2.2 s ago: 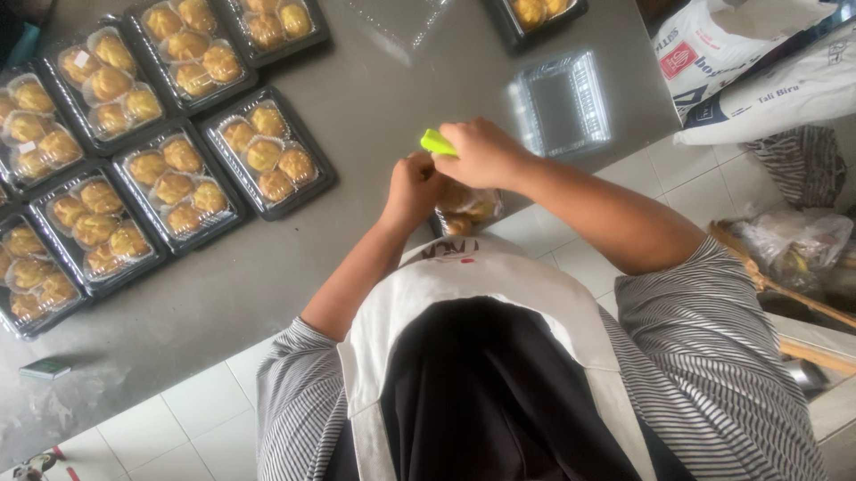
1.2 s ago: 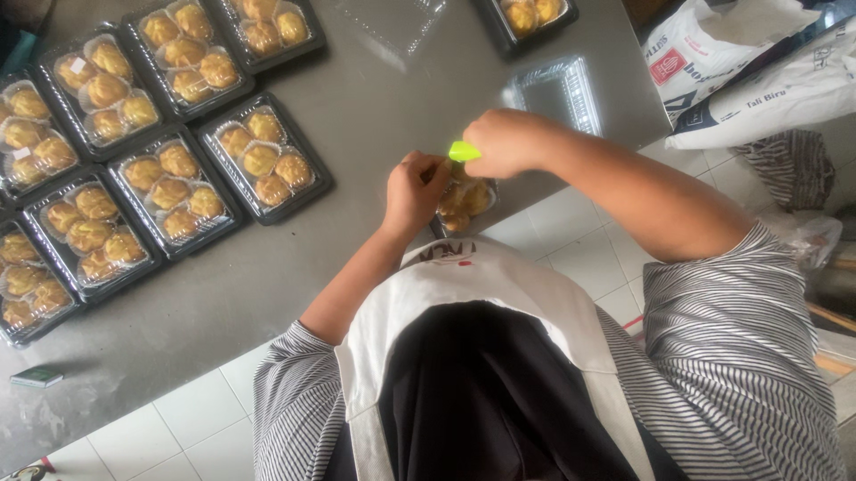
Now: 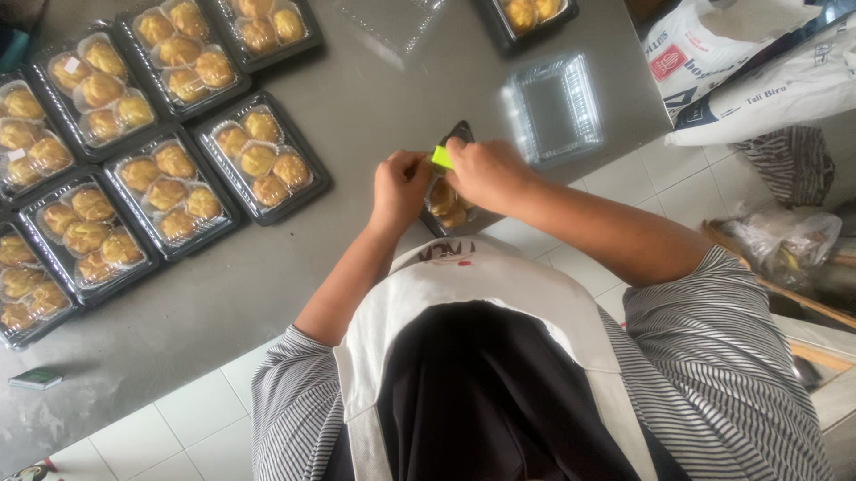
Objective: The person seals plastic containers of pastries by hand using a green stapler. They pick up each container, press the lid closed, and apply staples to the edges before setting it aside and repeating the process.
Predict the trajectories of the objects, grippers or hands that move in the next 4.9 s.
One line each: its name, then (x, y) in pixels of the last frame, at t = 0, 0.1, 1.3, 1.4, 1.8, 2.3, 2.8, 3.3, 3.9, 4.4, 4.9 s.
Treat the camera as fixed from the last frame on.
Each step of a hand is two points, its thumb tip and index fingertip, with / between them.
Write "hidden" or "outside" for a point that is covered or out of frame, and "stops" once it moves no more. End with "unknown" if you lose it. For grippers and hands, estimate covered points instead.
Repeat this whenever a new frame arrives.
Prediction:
green stapler: (444, 158) (441, 157) (439, 121) (443, 108) (450, 175) (467, 185) (465, 162) (475, 188) (463, 164) (452, 136) (459, 151)
black tray of pastries: (451, 194) (447, 193) (457, 186) (456, 183) (464, 193) (470, 198) (469, 192) (474, 201) (468, 194) (460, 185) (404, 122)
clear plastic lid: (451, 194) (446, 194) (450, 192) (448, 189) (457, 198) (459, 209) (455, 202) (463, 210) (457, 201) (451, 191) (391, 121)
left hand: (426, 163)/(429, 159) (424, 162)/(427, 158) (428, 151)/(428, 151) (427, 149)/(428, 150) (434, 152)/(439, 153) (446, 158)/(445, 168) (448, 155)/(450, 160) (458, 164)/(457, 168) (450, 160)/(451, 168) (432, 149)/(437, 152) (379, 175)/(351, 160)
right hand: (449, 179)/(463, 161) (445, 176)/(458, 159) (460, 126)/(459, 122) (456, 122)/(458, 110) (454, 153)/(454, 152) (469, 164)/(467, 162) (479, 144)/(476, 146) (489, 162)/(487, 161) (483, 146)/(474, 146) (473, 132)/(460, 125) (443, 162)/(453, 136)

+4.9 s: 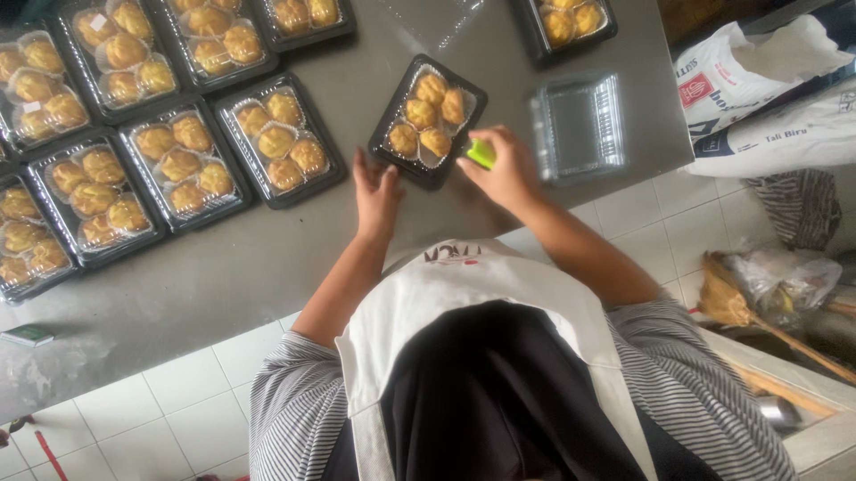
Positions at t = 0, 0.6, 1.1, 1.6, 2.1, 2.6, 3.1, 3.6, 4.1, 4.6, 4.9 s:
green stapler: (480, 155) (535, 114) (506, 240) (584, 221) (587, 166) (425, 189) (439, 189) stops
black tray of pastries: (428, 119) (450, 123) (449, 127) (418, 108) (413, 105) (424, 103) (426, 103) (427, 108) (426, 110) (404, 113) (393, 111)
clear plastic lid: (428, 116) (460, 116) (441, 227) (531, 197) (504, 109) stops
left hand: (396, 169)/(370, 151) (399, 136)/(397, 118) (413, 149)/(411, 134) (371, 110)/(363, 93) (385, 161)/(384, 157) (395, 155)/(396, 155) (401, 147)/(401, 147) (429, 162)/(430, 160) (428, 163)/(435, 160) (386, 167)/(381, 161) (393, 169)/(336, 143)
right hand: (463, 164)/(476, 138) (485, 125)/(503, 99) (471, 235)/(482, 236) (541, 221)/(545, 215) (552, 154)/(570, 136) (421, 195)/(422, 181) (447, 196)/(450, 180) (438, 166)/(441, 165) (439, 167)/(447, 166) (517, 214)/(526, 208) (464, 127)/(462, 117)

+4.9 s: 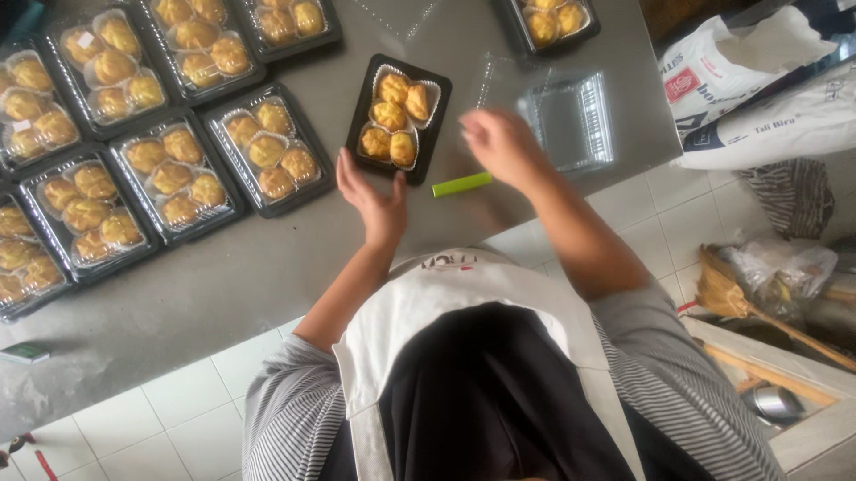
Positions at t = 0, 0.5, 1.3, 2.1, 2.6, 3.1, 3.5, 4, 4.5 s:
black tray of pastries: (399, 119) (410, 127) (422, 125) (425, 130) (423, 124) (423, 125) (421, 122) (419, 121) (414, 123)
clear plastic lid: (514, 104) (514, 104) (514, 104) (514, 104) (514, 104) (514, 104) (514, 104) (514, 104) (520, 126)
left hand: (399, 177)/(343, 152) (389, 171)/(378, 142) (398, 170)/(383, 147) (399, 172)/(391, 156) (377, 138)/(357, 113) (382, 147)/(378, 135) (383, 145)/(378, 136) (380, 147)/(377, 130) (366, 130)/(351, 104)
right hand: (469, 133)/(467, 123) (446, 132)/(442, 124) (419, 149)/(406, 149) (409, 169)/(402, 161) (511, 158)/(502, 147) (397, 141)/(386, 133) (399, 145)/(389, 132) (402, 144)/(404, 128) (523, 197)/(493, 154)

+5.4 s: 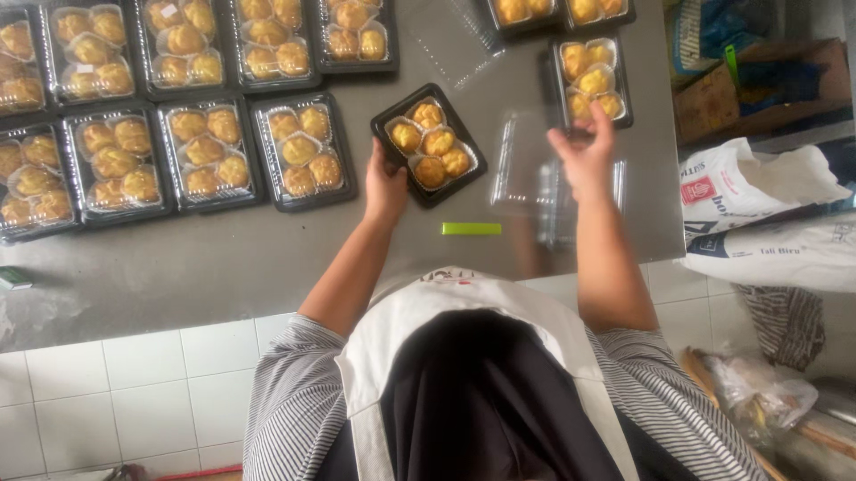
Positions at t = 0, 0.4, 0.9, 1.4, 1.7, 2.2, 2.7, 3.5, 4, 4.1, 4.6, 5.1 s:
green stapler: (471, 228) (471, 228) (471, 228) (471, 228) (471, 228) (480, 244) (515, 211) (421, 51) (391, 82) (390, 83) (470, 65) (526, 234)
black tray of pastries: (428, 144) (433, 149) (450, 160) (443, 177) (438, 186) (438, 195) (420, 195) (442, 186) (442, 191) (442, 188) (447, 175) (460, 206)
clear plastic lid: (531, 163) (433, 143) (449, 157) (443, 175) (438, 185) (438, 195) (419, 196) (443, 187) (443, 192) (443, 190) (447, 176) (458, 207)
left hand: (401, 170)/(371, 136) (386, 118)/(367, 111) (410, 126)/(410, 134) (406, 114)/(400, 138) (404, 115)/(392, 137) (415, 153)/(414, 159) (403, 149)/(398, 156) (420, 151)/(418, 156) (425, 156)/(419, 161) (423, 156)/(419, 162) (404, 162)/(404, 171) (492, 158)/(489, 148)
right hand: (549, 134)/(592, 99) (419, 115)/(435, 70) (451, 104)/(460, 94) (447, 100)/(458, 118) (459, 131)/(450, 127) (496, 252)/(497, 214) (508, 219)/(516, 200) (418, 84)/(422, 84) (386, 102)/(408, 117) (381, 107)/(406, 121) (451, 80)/(450, 92) (498, 233)/(496, 239)

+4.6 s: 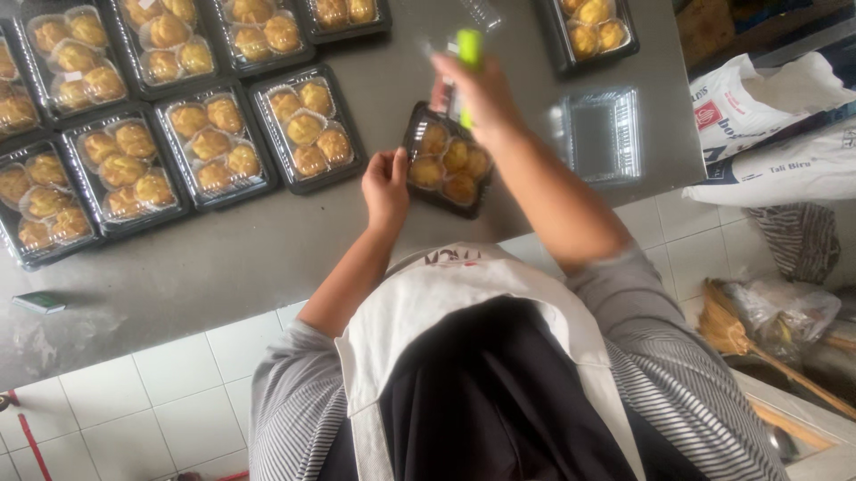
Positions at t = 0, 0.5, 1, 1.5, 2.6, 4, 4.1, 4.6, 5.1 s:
green stapler: (468, 69) (535, 220) (553, 148) (536, 151) (533, 156) (474, 82) (457, 93) (449, 62) (460, 64)
black tray of pastries: (449, 160) (492, 186) (518, 185) (502, 187) (499, 194) (496, 184) (497, 185) (480, 168) (419, 103)
clear plastic lid: (449, 160) (492, 186) (518, 185) (502, 187) (499, 194) (496, 184) (497, 185) (480, 168) (419, 103)
left hand: (403, 154)/(404, 163) (495, 135)/(490, 124) (457, 145)/(451, 140) (435, 150)/(434, 149) (424, 186)/(437, 164) (456, 151)/(447, 151) (456, 155)/(447, 153) (431, 134)/(425, 132) (455, 163)/(449, 108)
right hand: (441, 61)/(442, 74) (511, 212)/(509, 218) (529, 159)/(536, 155) (511, 170)/(525, 169) (508, 172)/(513, 161) (452, 90)/(455, 91) (439, 98)/(449, 99) (419, 74)/(430, 80) (462, 64)/(465, 60)

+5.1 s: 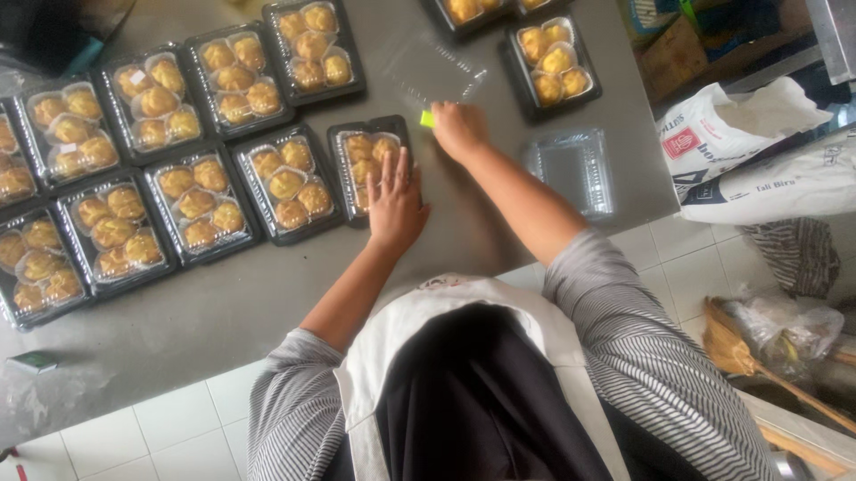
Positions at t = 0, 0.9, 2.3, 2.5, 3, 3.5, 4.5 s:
green stapler: (429, 119) (565, 225) (456, 150) (454, 143) (393, 145) (519, 150) (529, 186)
black tray of pastries: (373, 170) (287, 194) stops
clear plastic lid: (373, 170) (287, 194) stops
black tray of pastries: (552, 63) (450, 106) (413, 231) (407, 233) (421, 238) (449, 208) (471, 232)
clear plastic lid: (436, 79) (505, 197) (424, 223) (421, 226) (433, 236) (458, 207) (468, 234)
left hand: (433, 207)/(422, 158) (438, 114)/(416, 112) (386, 192)/(390, 199) (394, 198)/(398, 205) (413, 204)/(412, 207) (414, 228)/(413, 231) (438, 193)/(436, 190)
right hand: (436, 115)/(438, 112) (544, 229)/(541, 229) (436, 164)/(441, 161) (434, 150)/(446, 134) (379, 148)/(393, 137) (495, 150)/(500, 157) (509, 199)/(513, 192)

